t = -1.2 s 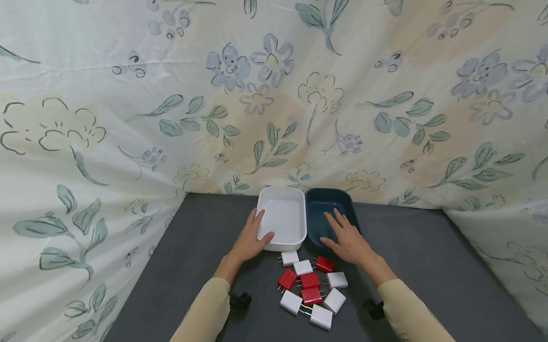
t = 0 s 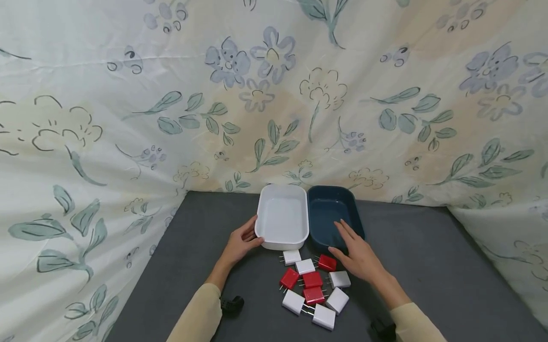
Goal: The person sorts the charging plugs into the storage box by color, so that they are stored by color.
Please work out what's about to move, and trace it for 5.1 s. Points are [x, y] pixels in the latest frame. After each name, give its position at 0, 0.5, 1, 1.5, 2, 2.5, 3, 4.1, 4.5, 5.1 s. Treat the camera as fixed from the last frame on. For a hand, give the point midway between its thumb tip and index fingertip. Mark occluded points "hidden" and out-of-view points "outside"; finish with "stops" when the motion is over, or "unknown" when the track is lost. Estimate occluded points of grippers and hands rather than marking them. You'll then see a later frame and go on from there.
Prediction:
white charging plug: [340, 279] [340, 279] [340, 279] [340, 279] [340, 279] [340, 279] [340, 278] [339, 278] [338, 276] [333, 271]
right hand: [335, 237] [339, 241] [342, 251] [344, 260] [345, 270] [344, 276] [346, 277] [346, 275] [344, 272] [340, 267]

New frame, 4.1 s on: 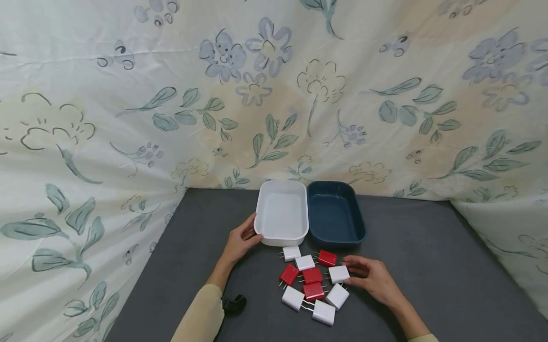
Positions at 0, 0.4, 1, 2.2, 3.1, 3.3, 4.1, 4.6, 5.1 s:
white charging plug: [339, 275] [337, 272] [333, 267] [317, 256] [307, 244] [305, 242] [296, 235] [290, 232] [285, 230]
right hand: [346, 271] [343, 269] [339, 263] [325, 253] [314, 242] [312, 240] [304, 233] [298, 229] [293, 227]

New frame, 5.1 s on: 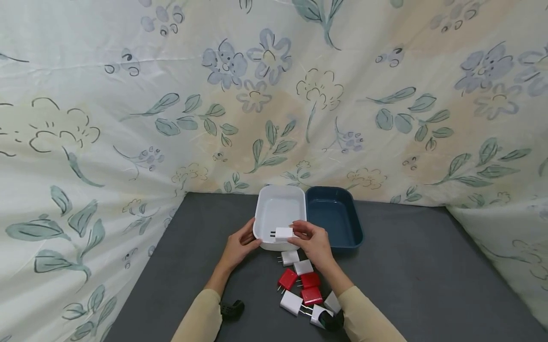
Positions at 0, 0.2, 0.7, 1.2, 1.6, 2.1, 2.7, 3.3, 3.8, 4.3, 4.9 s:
white charging plug: [284, 234] [283, 231] [280, 229] [276, 229] [276, 226] [272, 225] [272, 231] stops
right hand: [292, 231] [290, 229] [287, 228] [284, 226] [283, 225] [279, 222] [279, 222] [283, 224] [286, 225] [290, 228] [295, 230]

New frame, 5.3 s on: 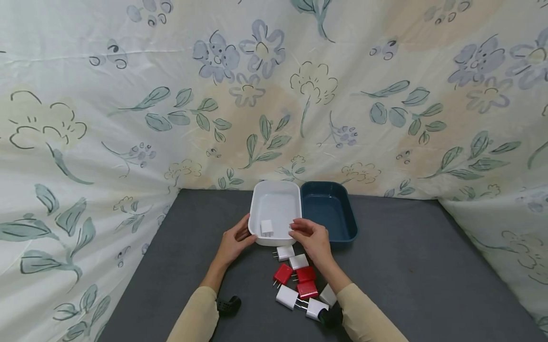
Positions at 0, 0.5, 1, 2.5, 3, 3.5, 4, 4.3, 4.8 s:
right hand: [293, 227] [298, 229] [305, 233] [321, 246] [326, 250] [329, 252] [327, 256] stops

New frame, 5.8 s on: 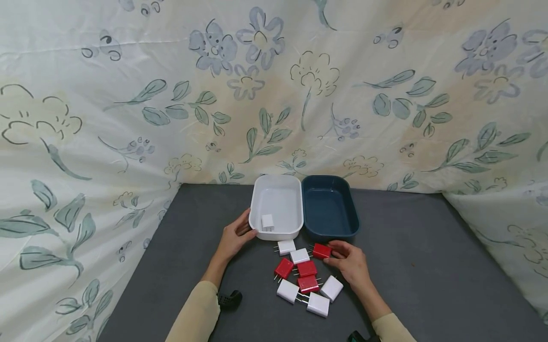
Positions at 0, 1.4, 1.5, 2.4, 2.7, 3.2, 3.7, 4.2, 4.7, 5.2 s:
red charging plug: [322, 251] [321, 248] [321, 247] [320, 245] [319, 244] [318, 242] [317, 238] [319, 236] [323, 233] [324, 230]
right hand: [328, 252] [329, 249] [328, 249] [327, 245] [326, 244] [325, 243] [325, 239] [327, 236] [331, 233] [334, 229]

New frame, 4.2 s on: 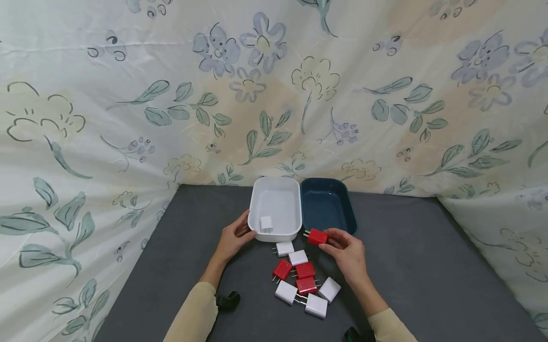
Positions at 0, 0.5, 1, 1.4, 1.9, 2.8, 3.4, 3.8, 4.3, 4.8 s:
red charging plug: [318, 237] [322, 234] [323, 232] [323, 228] [324, 224] [324, 221] [323, 229] stops
right hand: [326, 238] [329, 235] [332, 231] [332, 228] [333, 224] [332, 220] [333, 216] [336, 218] [335, 222] [331, 224]

